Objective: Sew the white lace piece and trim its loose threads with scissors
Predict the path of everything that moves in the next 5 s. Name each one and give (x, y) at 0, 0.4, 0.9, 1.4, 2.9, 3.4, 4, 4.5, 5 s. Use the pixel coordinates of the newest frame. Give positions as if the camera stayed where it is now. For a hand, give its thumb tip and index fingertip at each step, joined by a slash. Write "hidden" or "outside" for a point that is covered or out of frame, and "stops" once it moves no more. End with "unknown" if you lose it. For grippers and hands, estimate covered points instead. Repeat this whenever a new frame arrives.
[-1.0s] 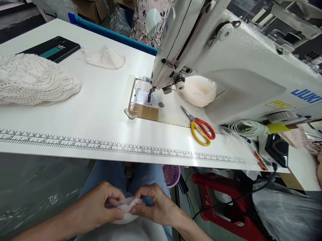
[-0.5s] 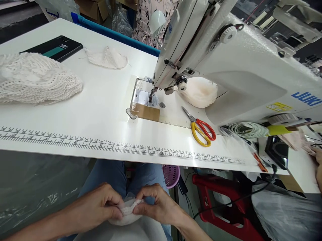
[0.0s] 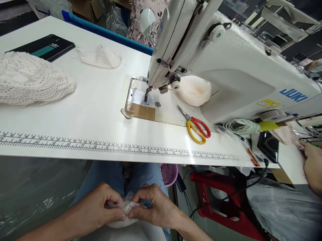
white lace piece: (124, 214) (124, 213) (123, 213) (121, 212) (128, 210) (129, 213) (129, 218) (129, 219) (129, 214)
red and yellow scissors: (193, 125) (193, 125) (193, 125) (193, 125) (193, 125) (193, 125) (193, 126) (167, 207) (160, 213)
left hand: (124, 215)/(111, 220) (122, 215)/(113, 222) (121, 212)/(114, 222) (121, 215)/(109, 219) (136, 202)/(126, 210) (139, 203)/(131, 206) (135, 212)/(135, 210) (138, 213)/(138, 211) (138, 208)/(135, 214)
right hand: (124, 221)/(128, 213) (125, 218)/(128, 211) (122, 229)/(127, 210) (122, 213)/(127, 211) (137, 204)/(140, 206) (196, 134)/(195, 128) (198, 132)/(198, 128) (172, 227)/(168, 196) (166, 236)/(158, 208)

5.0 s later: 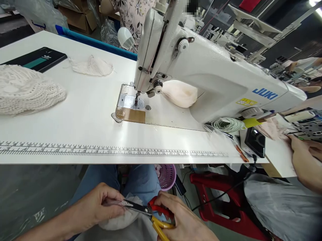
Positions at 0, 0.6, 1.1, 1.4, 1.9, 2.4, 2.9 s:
red and yellow scissors: (152, 214) (151, 211) (151, 210) (151, 211) (150, 213) (148, 213) (137, 198)
left hand: (129, 209)/(127, 217) (126, 208)/(122, 216) (127, 205)/(122, 218) (127, 208)/(117, 222) (127, 208)/(114, 224) (128, 210)/(111, 222) (131, 212)/(123, 215)
right hand: (159, 238)/(151, 210) (164, 228)/(151, 208) (164, 225)/(154, 212) (165, 226)/(152, 210) (163, 228)/(153, 214) (158, 229)/(151, 215) (122, 227)/(135, 198)

